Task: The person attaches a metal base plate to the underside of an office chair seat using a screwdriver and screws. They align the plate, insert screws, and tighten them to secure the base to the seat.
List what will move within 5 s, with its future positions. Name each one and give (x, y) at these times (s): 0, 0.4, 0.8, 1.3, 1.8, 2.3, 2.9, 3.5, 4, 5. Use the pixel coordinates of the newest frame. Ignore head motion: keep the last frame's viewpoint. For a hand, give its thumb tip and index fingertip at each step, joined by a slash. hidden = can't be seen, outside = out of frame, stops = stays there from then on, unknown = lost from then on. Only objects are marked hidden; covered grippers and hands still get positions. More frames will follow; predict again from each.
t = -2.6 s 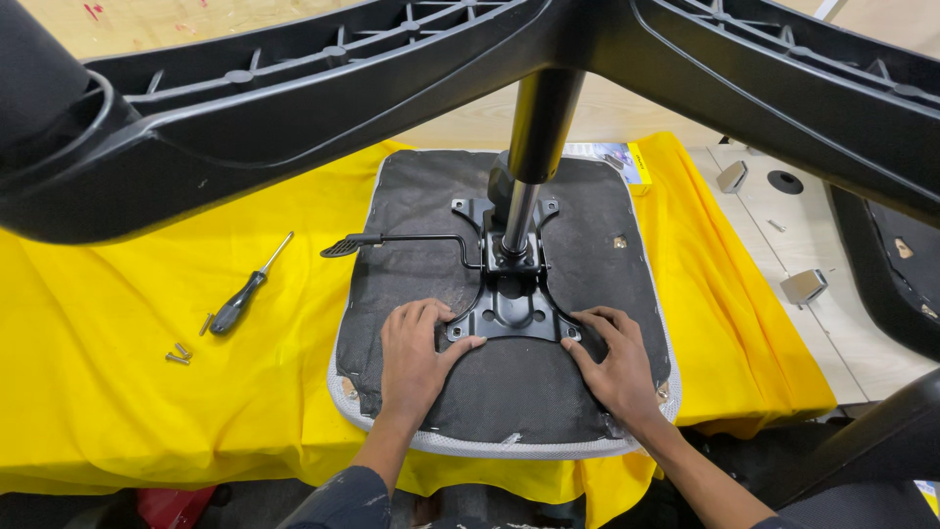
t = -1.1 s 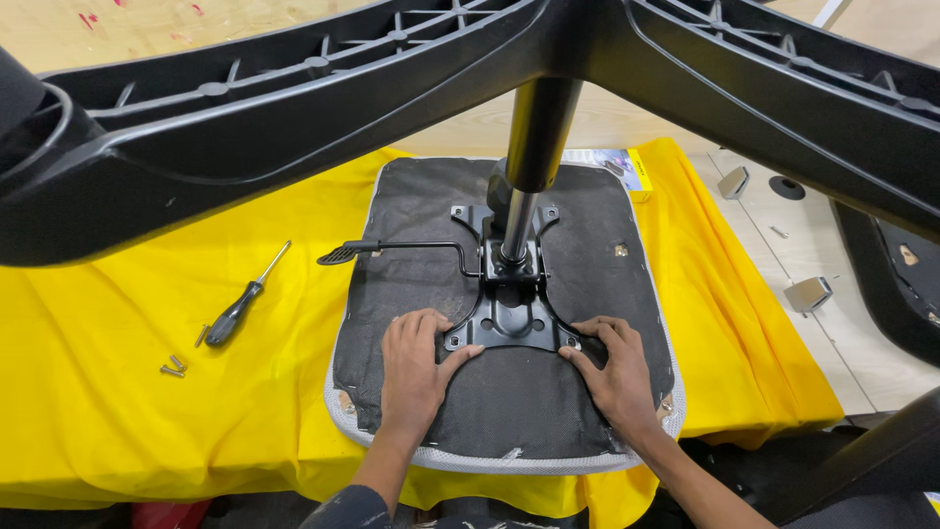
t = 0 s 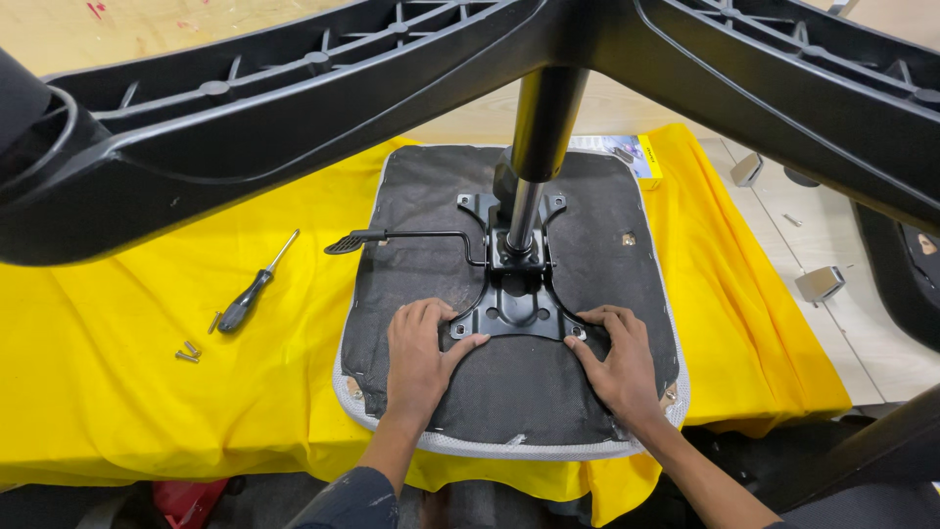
black-handled screwdriver: (256, 287) (256, 287) (256, 287) (256, 287) (256, 287) (256, 287) (256, 287) (256, 287) (256, 287) (287, 294)
metal base plate with chair column and legs: (517, 257) (518, 256) (518, 255) (516, 249) (516, 245) (519, 244) (550, 233) stops
left hand: (483, 338)/(449, 316) (484, 338)/(450, 316) (484, 339)/(451, 316) (482, 334)/(451, 315) (481, 335)/(450, 314) (482, 333)/(452, 312) (339, 400)/(323, 376) (114, 394)/(111, 390) (20, 398)/outside (28, 403)/outside
right hand: (568, 341)/(583, 319) (569, 342)/(584, 320) (569, 339)/(583, 317) (568, 335)/(583, 312) (567, 334)/(582, 310) (570, 334)/(584, 310) (463, 399)/(461, 352) (273, 366)/(276, 348) (260, 359)/(250, 309) (275, 343)/(284, 321)

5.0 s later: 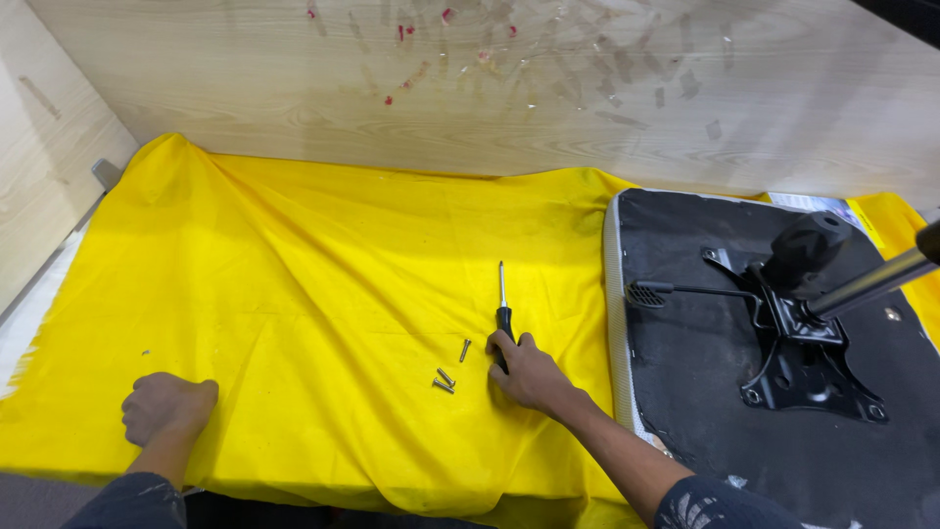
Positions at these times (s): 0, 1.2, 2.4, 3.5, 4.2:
black-handled screwdriver: (504, 320) (902, 365) (914, 384) (880, 396) (880, 395)
silver screw: hidden (820, 369) (859, 372) (887, 389) (881, 385)
left hand: (206, 389)/(151, 399) (772, 364)/(751, 358) (800, 367)/(789, 352) (814, 384)/(813, 370) (803, 370)/(802, 356)
right hand: (491, 369)/(493, 346) outside/(936, 338) outside/(935, 373) (922, 370)/(924, 375) (921, 370)/(922, 376)

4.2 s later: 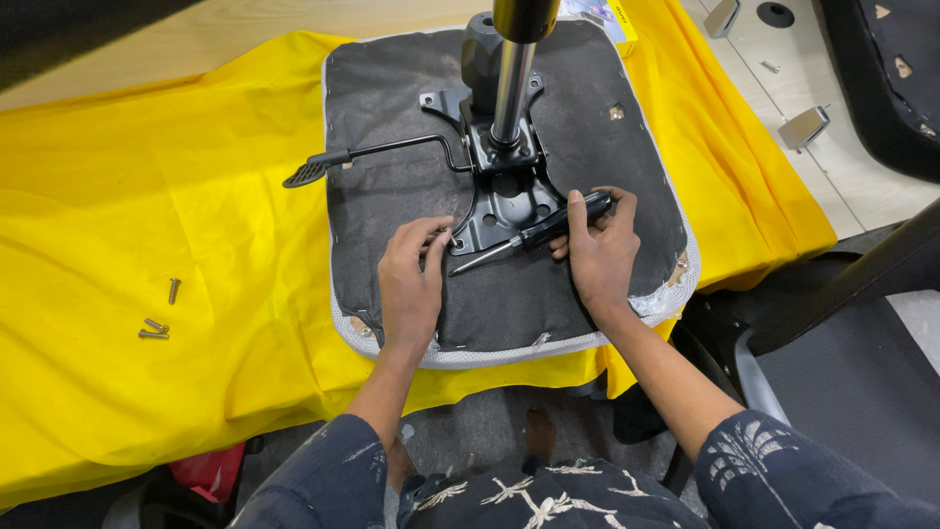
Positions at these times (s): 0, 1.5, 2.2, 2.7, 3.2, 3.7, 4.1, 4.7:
left hand: (446, 237)/(448, 221) (463, 250)/(454, 222) (466, 250)/(455, 222) (474, 250)/(446, 215) (462, 244)/(447, 217) (473, 247)/(442, 211) (457, 246)/(445, 214) (466, 247)/(442, 210)

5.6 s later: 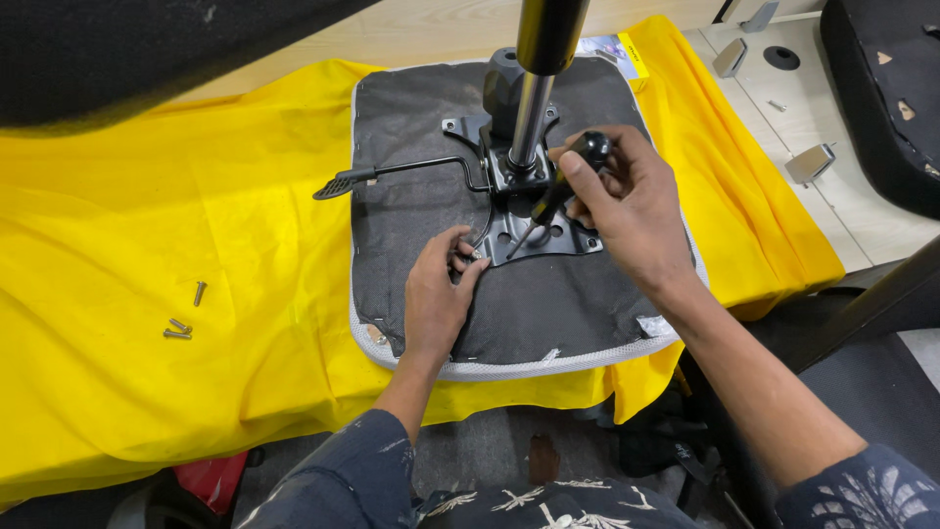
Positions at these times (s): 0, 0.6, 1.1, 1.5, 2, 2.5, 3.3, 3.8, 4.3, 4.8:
black-handled screwdriver: (551, 201) (526, 185) (506, 194) (508, 189) (491, 193) (487, 197) (488, 187) (487, 191) (477, 210) (484, 197)
left hand: (485, 264)/(466, 232) (487, 265)/(466, 235) (482, 262)/(468, 238) (482, 261)/(471, 250) (485, 264)/(472, 250) (487, 270)/(465, 239) stops
right hand: (567, 163)/(572, 149) (544, 157)/(555, 116) (521, 168)/(532, 127) (518, 170)/(528, 117) (477, 173)/(519, 139) (493, 177)/(475, 144) (478, 154)/(486, 120) (470, 154)/(504, 134) (488, 199)/(460, 151) (513, 167)/(467, 143)

